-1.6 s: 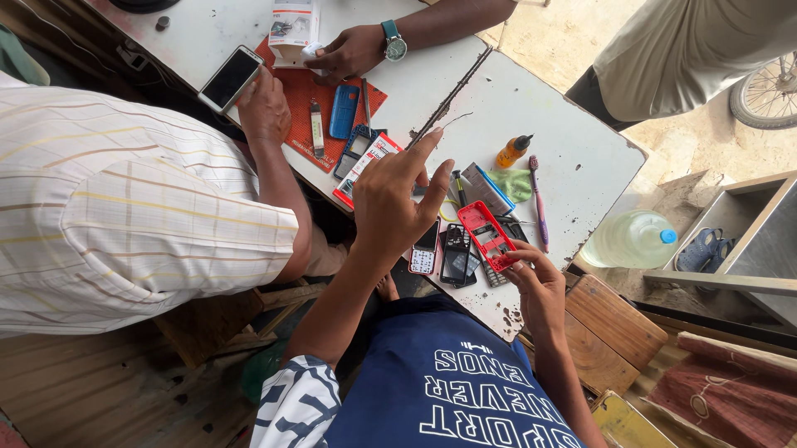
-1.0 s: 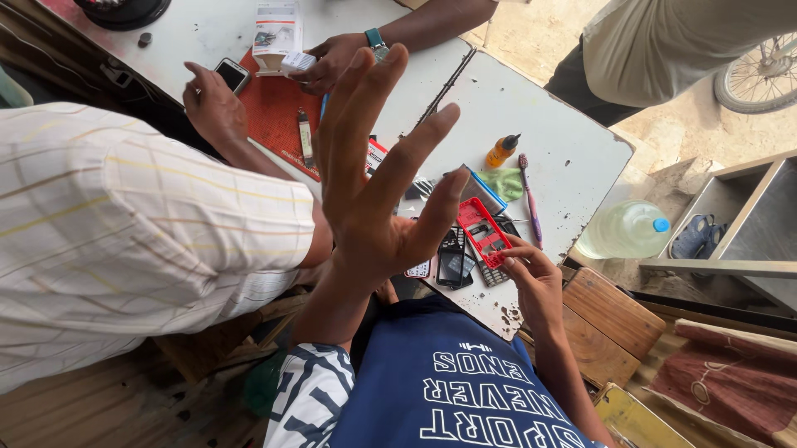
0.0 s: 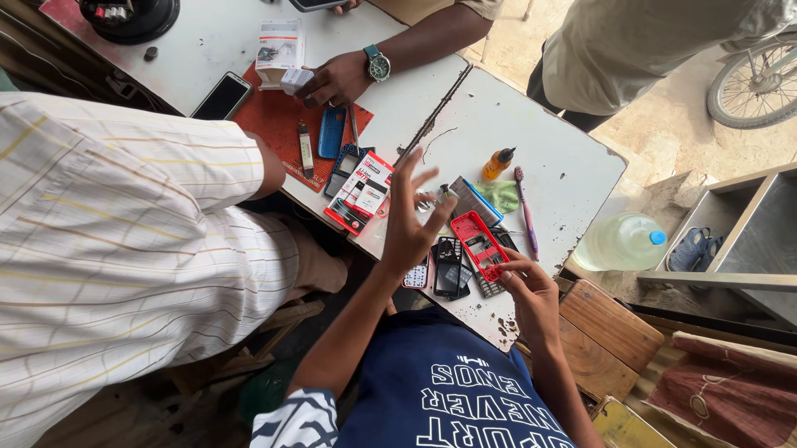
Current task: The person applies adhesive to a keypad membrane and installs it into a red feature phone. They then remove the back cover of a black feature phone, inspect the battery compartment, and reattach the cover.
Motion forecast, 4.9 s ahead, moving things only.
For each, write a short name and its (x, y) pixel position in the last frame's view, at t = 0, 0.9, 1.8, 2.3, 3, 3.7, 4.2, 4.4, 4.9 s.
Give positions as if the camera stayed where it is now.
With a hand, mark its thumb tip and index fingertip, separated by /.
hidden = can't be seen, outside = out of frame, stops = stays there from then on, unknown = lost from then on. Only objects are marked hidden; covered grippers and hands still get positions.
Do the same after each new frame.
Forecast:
red phone housing: (481, 246) (451, 246) (469, 248) (473, 250) (472, 246) (466, 254) (489, 246) (481, 245) (488, 256)
left hand: (452, 201)/(415, 149) (444, 250)/(422, 212) (313, 89)/(309, 86) (360, 73)/(355, 71) (414, 180)/(364, 133) (451, 251)/(449, 220) (386, 247)/(386, 237) (421, 277)/(421, 273) (458, 301)/(451, 288)
right hand: (505, 275)/(502, 268) (477, 278)/(482, 260) (490, 278)/(497, 260) (496, 284)/(502, 266) (493, 280)/(499, 262) (473, 281)/(483, 249) (497, 270)/(506, 244) (494, 270)/(499, 246) (502, 277)/(504, 255)

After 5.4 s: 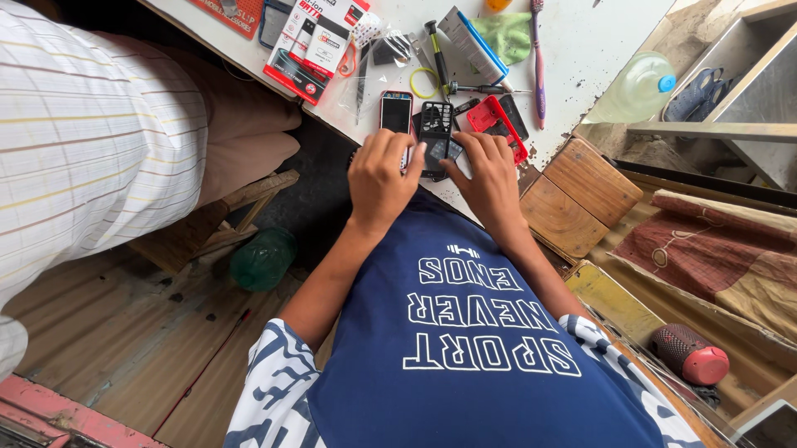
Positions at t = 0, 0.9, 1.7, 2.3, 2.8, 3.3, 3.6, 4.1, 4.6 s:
red phone housing: (497, 129) (497, 129) (497, 129) (497, 129) (497, 129) (492, 136) (468, 146) (448, 173) (448, 173)
black phone front frame: (433, 134) (436, 138) (435, 135) (436, 127) (432, 117) (408, 100) (402, 116) (416, 145) (441, 133)
black keypad membrane: hidden hidden hidden hidden (458, 149) (464, 128) hidden hidden hidden
left hand: (422, 146)/(410, 149) (435, 185)/(417, 184) (438, 170)/(422, 156) (445, 157)/(427, 153) (421, 144)/(414, 138) (390, 126)/(397, 118) (382, 125)/(382, 113) (391, 130)/(392, 122) (400, 119)/(406, 83)
right hand: (444, 164)/(459, 135) (438, 159)/(452, 121) (449, 164)/(453, 123) (450, 157)/(458, 117) (469, 158)/(469, 132) (480, 157)/(512, 119) (460, 165)/(488, 122) (454, 164)/(457, 139) (461, 157)/(453, 141)

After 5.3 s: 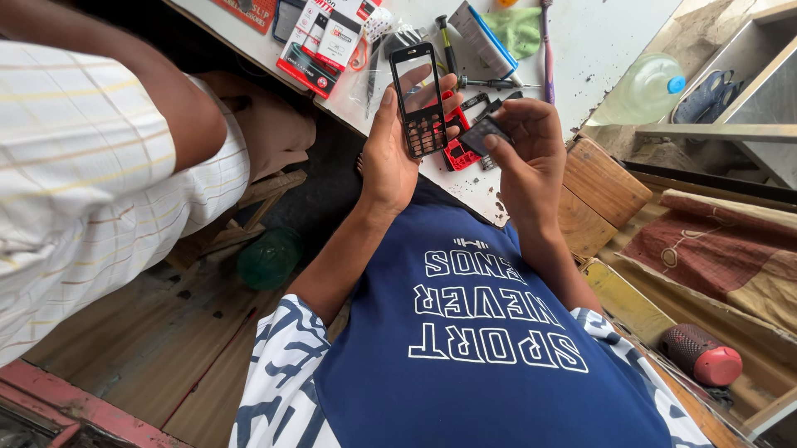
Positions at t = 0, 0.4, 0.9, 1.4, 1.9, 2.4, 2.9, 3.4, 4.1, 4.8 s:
black phone front frame: (420, 101) (435, 103) (437, 104) (440, 107) (441, 106) (436, 109) (439, 116) (441, 120) (417, 117) (410, 124)
black keypad membrane: (483, 134) (448, 134) (449, 136) (450, 139) (451, 138) (502, 131) hidden hidden (490, 137) (490, 137)
left hand: (384, 93)/(426, 68) (406, 101)/(433, 65) (415, 105)/(436, 69) (420, 109)/(440, 74) (424, 112)/(443, 73) (415, 111)/(434, 69) (410, 116)/(427, 63) (422, 120)/(406, 54) (407, 121)/(378, 60) (399, 129)/(374, 69)
right hand: (487, 142)/(507, 114) (449, 154)/(452, 149) (443, 164)/(443, 153) (443, 169)/(446, 161) (440, 170)/(444, 155) (519, 122)/(520, 115) (482, 136)/(486, 125) (483, 142)/(484, 123) (532, 107)/(533, 96) (448, 62)/(453, 58)

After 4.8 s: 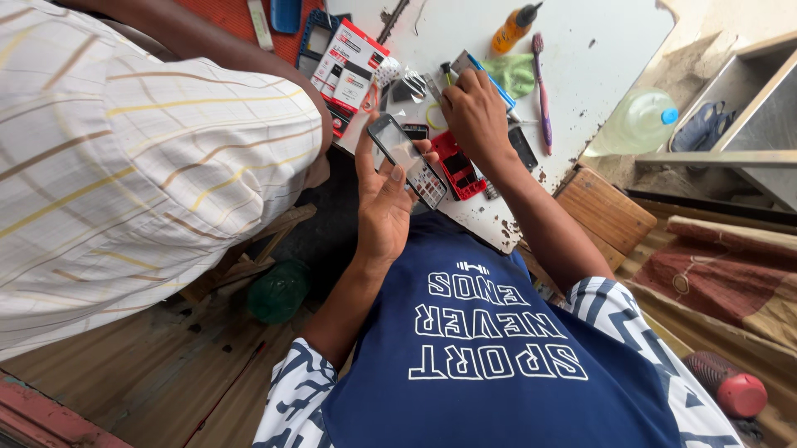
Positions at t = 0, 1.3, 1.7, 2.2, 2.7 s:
black phone front frame: (408, 162) (418, 158) (421, 145) (447, 144) (456, 161)
metal tweezers: hidden (494, 149) (483, 235) (564, 223) (551, 226)
left hand: (399, 167)/(375, 117) (408, 162)/(380, 107) (422, 163)/(374, 90) (448, 171)/(398, 91) (470, 200)/(413, 118)
right hand: (444, 105)/(448, 102) (501, 148)/(502, 131) (475, 252)/(469, 244) (502, 182)/(512, 177) (493, 185)/(505, 178)

